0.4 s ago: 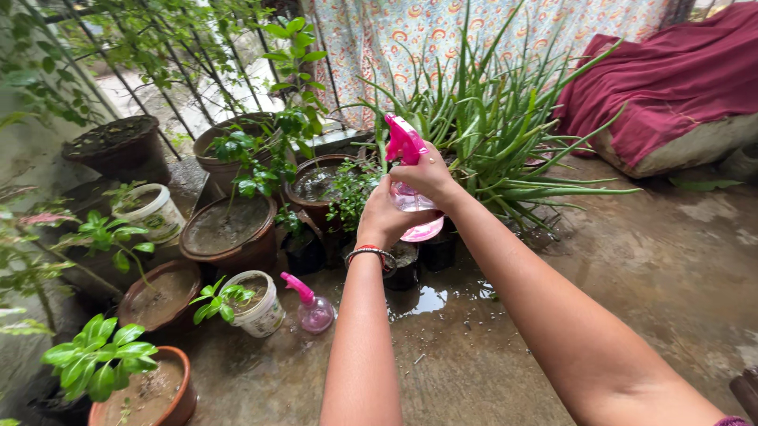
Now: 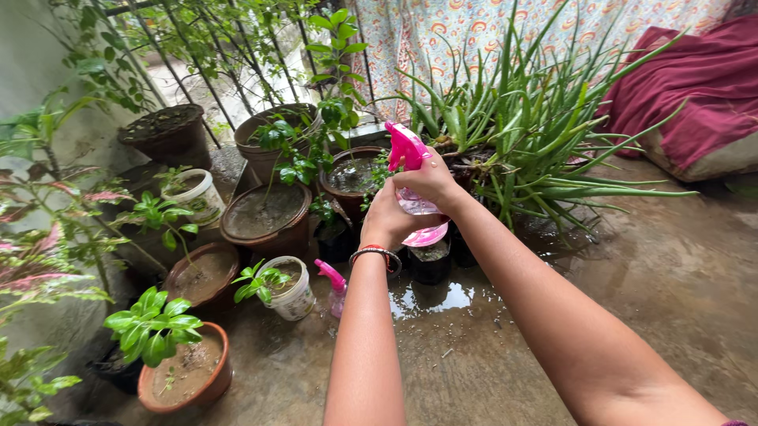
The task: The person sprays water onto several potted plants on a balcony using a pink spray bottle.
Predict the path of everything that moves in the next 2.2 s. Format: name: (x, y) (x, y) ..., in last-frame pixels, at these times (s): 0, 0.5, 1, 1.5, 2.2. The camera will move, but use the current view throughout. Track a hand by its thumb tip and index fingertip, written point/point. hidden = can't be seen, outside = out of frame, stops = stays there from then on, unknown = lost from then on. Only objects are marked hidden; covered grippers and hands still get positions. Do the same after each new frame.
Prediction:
pink spray bottle: (415, 189) (364, 196) (331, 196) (334, 187) (359, 165)
left hand: (444, 223)/(406, 183) (392, 229)/(359, 191) (352, 231)/(324, 191) (356, 224)/(325, 183) (383, 201)/(344, 159)
right hand: (394, 179)/(391, 161) (345, 187)/(342, 168) (311, 183)/(310, 165) (314, 172)/(312, 156) (341, 155)/(341, 133)

